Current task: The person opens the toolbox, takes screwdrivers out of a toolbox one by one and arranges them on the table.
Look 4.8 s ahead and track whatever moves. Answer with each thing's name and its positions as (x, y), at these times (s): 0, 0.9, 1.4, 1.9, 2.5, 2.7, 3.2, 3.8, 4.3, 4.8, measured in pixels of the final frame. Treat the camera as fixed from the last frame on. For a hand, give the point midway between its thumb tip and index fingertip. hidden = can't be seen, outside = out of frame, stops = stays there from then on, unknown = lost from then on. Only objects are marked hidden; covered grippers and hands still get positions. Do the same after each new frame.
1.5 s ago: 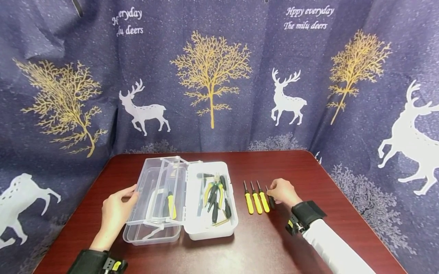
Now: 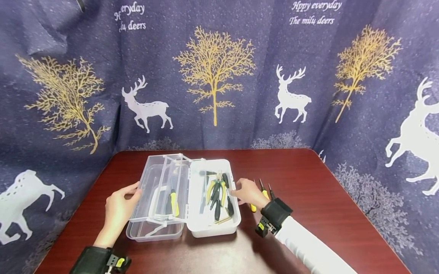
left hand: (137, 186) (135, 200) (140, 190) (141, 188) (138, 193) (138, 194) (137, 196) stops
right hand: (232, 192) (232, 193) (235, 193) (235, 192) (234, 193) (234, 192) (234, 192) (234, 192) (233, 193) (204, 184)

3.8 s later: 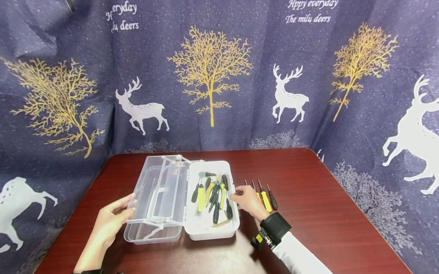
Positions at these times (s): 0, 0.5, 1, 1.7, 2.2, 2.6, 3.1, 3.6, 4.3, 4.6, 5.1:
small black screwdriver: (195, 193) (195, 193) (195, 193) (195, 193) (190, 197) (187, 201) (182, 197) (182, 197) (184, 195) (189, 192) (198, 190)
right hand: (231, 194) (231, 196) (201, 187) (190, 191) unknown

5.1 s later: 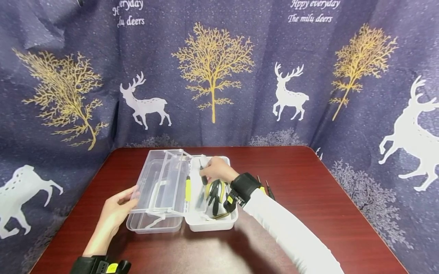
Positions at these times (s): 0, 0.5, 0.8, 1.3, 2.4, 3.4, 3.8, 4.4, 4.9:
small black screwdriver: (204, 176) (214, 174) (222, 175) (235, 175) (259, 176) (277, 180) (282, 183) (279, 190) (279, 193)
right hand: (201, 177) (212, 175) (219, 176) (233, 176) (257, 176) (275, 179) (280, 183) (277, 191) (278, 194)

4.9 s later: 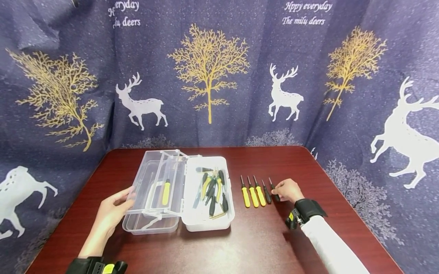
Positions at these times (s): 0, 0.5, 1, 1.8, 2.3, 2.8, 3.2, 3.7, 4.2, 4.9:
right hand: (274, 193) (274, 194) (274, 194) (233, 194) (226, 201) stops

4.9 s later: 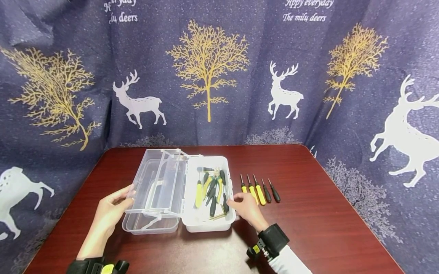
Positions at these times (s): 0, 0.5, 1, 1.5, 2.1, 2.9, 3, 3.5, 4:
yellow-handled screwdriver: (199, 191) (199, 191) (199, 191) (199, 191) (199, 191) (187, 196) (187, 195) (184, 188) (185, 184)
right hand: (228, 203) (228, 202) (213, 185) (195, 191) (191, 191) (187, 187) stops

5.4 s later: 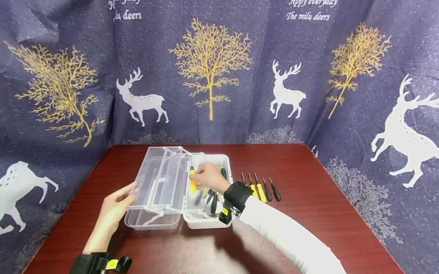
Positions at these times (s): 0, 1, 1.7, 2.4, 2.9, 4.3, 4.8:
yellow-handled screwdriver: (193, 177) (219, 174) (242, 174) (261, 176) (274, 174) (292, 175) (288, 182)
right hand: (190, 180) (216, 174) (240, 175) (259, 176) (273, 174) (291, 175) (287, 182)

